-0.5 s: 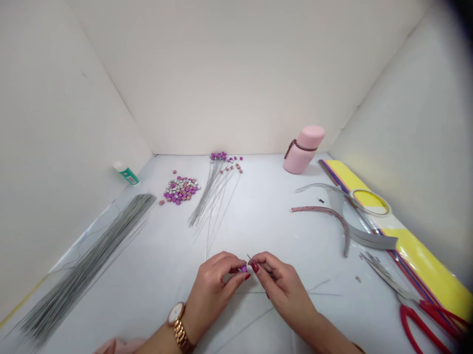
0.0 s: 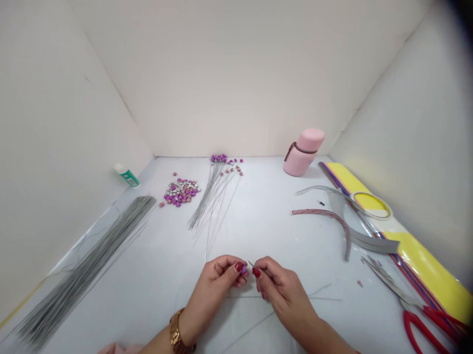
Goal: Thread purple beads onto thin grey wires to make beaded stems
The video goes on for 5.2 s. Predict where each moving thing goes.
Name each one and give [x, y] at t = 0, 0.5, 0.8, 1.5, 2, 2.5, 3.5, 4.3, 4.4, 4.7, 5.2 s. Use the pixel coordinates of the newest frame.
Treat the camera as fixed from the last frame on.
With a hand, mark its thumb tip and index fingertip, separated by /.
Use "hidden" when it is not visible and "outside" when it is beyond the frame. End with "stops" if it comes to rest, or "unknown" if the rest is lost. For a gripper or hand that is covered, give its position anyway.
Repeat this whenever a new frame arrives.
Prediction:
purple bead: [243, 269] [242, 266] [242, 268] [244, 269] [243, 271] [243, 274] [244, 266] [226, 247] [223, 245] [219, 243] [233, 258]
thin grey wire: [260, 298] [260, 298] [260, 298] [260, 298] [260, 298] [260, 298] [260, 298] [259, 291] [261, 286] [284, 274] [313, 288]
left hand: [243, 265]/[250, 269] [240, 263]/[246, 265] [241, 264]/[245, 266] [243, 265]/[247, 268] [242, 269]/[244, 274] [243, 272]/[245, 280] [243, 265]/[247, 270] [225, 247]/[228, 249] [221, 245]/[225, 246] [218, 242]/[222, 243] [231, 254]/[236, 256]
right hand: [257, 272]/[254, 282] [258, 278]/[244, 279] [258, 279]/[243, 280] [256, 278]/[243, 281] [258, 281]/[250, 286] [257, 286]/[248, 291] [256, 273]/[245, 283] [246, 290]/[249, 299] [251, 283]/[254, 293] [266, 266]/[260, 265] [268, 270]/[254, 264]

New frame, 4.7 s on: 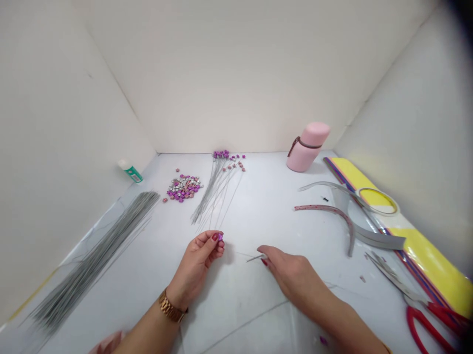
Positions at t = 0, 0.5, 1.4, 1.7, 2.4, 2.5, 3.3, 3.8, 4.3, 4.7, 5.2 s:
purple bead: [220, 237] [234, 252] [240, 259] [240, 260] [245, 265] [245, 265] [245, 265] [245, 266] [244, 264] [242, 255] [238, 256]
thin grey wire: [285, 267] [313, 281] [321, 288] [321, 286] [324, 287] [325, 287] [323, 283] [322, 287] [320, 287] stops
left hand: [219, 236]/[223, 237] [232, 248]/[238, 250] [240, 256]/[245, 259] [241, 257]/[244, 260] [246, 262]/[249, 268] [246, 265]/[248, 269] [246, 262]/[250, 268] [247, 261]/[250, 270] [248, 262]/[249, 270] [242, 254]/[245, 255] [244, 257]/[242, 253]
right hand: [267, 260]/[261, 259] [268, 264]/[255, 258] [266, 269]/[248, 262] [264, 269]/[250, 266] [264, 274]/[254, 277] [263, 275]/[255, 279] [258, 273]/[252, 281] [259, 273]/[250, 279] [256, 270]/[248, 278] [260, 266]/[250, 271] [256, 269]/[247, 271]

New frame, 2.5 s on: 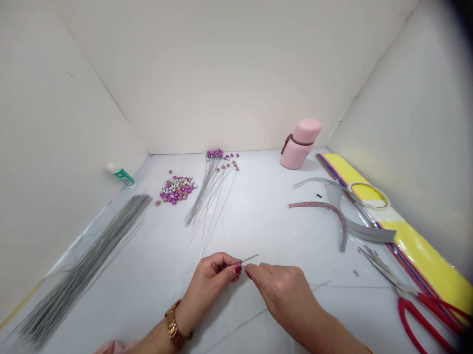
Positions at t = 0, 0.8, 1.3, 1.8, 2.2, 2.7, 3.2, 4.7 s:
purple bead: [239, 266] [240, 266] [240, 267] [239, 265] [237, 256] [233, 257] [235, 250] [226, 257]
thin grey wire: [319, 285] [318, 281] [317, 285] [315, 285] [314, 282] [312, 284] [315, 292] [286, 314]
left hand: [241, 266]/[243, 270] [241, 264]/[245, 269] [242, 262]/[245, 271] [242, 263]/[244, 271] [236, 256]/[240, 256] [239, 258]/[237, 254] [235, 259]/[238, 251] [226, 270]/[228, 277]
right hand: [259, 275]/[251, 279] [253, 273]/[247, 282] [254, 273]/[245, 281] [251, 271]/[244, 279] [255, 266]/[245, 272] [251, 269]/[242, 272] [253, 266]/[243, 268] [244, 282]/[230, 277]

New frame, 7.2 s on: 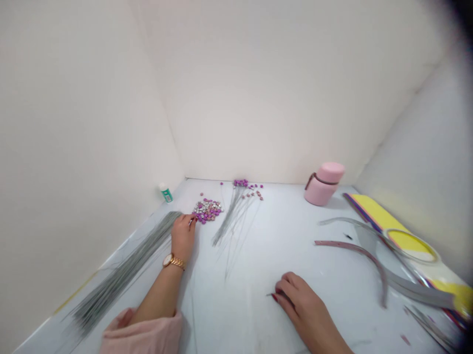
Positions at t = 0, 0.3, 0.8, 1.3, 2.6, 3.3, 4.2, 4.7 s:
short metal pin: [273, 295] [274, 291] [278, 284] [278, 286] [274, 291] [281, 291] [280, 294] [283, 295]
pink and silver bead: [221, 242] [249, 260] [262, 279] [266, 287] [270, 286] [274, 294] [273, 294] [276, 290]
left hand: [199, 220]/[200, 218] [246, 258]/[250, 258] [260, 281]/[262, 275] [266, 291]/[270, 288] [267, 286]/[270, 284] [270, 293]/[274, 290] [270, 287]/[273, 295] [271, 303]/[279, 289]
right hand: [280, 292]/[277, 297] [280, 289]/[280, 300] [281, 288]/[279, 294] [280, 290]/[278, 297] [277, 296]/[266, 298] [283, 295]/[284, 302] [277, 299]/[272, 301] [281, 302]/[272, 291]

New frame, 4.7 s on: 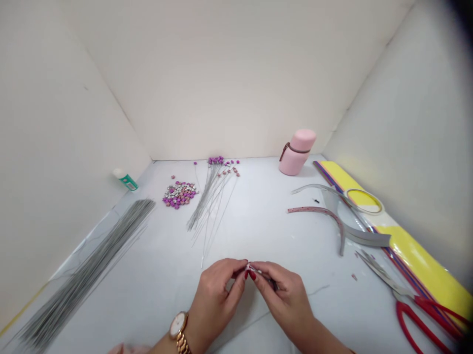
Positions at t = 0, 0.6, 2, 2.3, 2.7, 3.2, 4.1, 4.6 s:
short metal pin: [256, 269] hidden [259, 257] [254, 260] [255, 264] [256, 269] [254, 269] [251, 267]
left hand: [244, 278]/[253, 263] [247, 268]/[253, 262] [244, 265]/[250, 263] [243, 264]/[248, 259] [246, 264]/[251, 264] [246, 272]/[250, 266] [245, 264]/[246, 260] [242, 264]/[244, 260]
right hand: [255, 275]/[246, 266] [253, 271]/[246, 268] [258, 258]/[256, 266] [253, 262]/[252, 269] [250, 269]/[246, 269] [252, 271]/[244, 269] [254, 275]/[247, 269] [258, 272]/[247, 273]

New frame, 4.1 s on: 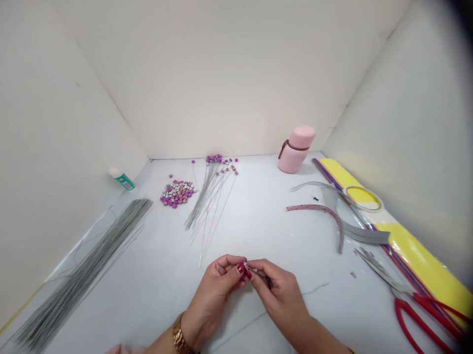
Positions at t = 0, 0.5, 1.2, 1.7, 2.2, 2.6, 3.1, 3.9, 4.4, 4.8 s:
short metal pin: [252, 268] [249, 266] [248, 266] [247, 268] [245, 273] [243, 275] [245, 270] [248, 262] stops
pink and silver bead: [245, 265] [241, 265] [240, 264] [241, 267] [241, 272] [240, 273] [240, 277] [229, 264] [227, 260] [227, 258]
left hand: [243, 264]/[244, 259] [240, 264]/[242, 259] [240, 264]/[242, 258] [239, 264]/[242, 264] [241, 271]/[243, 273] [240, 274]/[243, 277] [242, 278]/[243, 280] [235, 263]/[237, 265] [227, 259]/[229, 259] [227, 258]/[228, 255]
right hand: [252, 275]/[245, 269] [256, 272]/[245, 273] [256, 274]/[243, 272] [256, 275]/[246, 282] [251, 276]/[247, 288] [251, 282]/[245, 288] [250, 283]/[244, 293] [259, 264]/[245, 263] [251, 275]/[242, 280] [235, 334]/[239, 322]

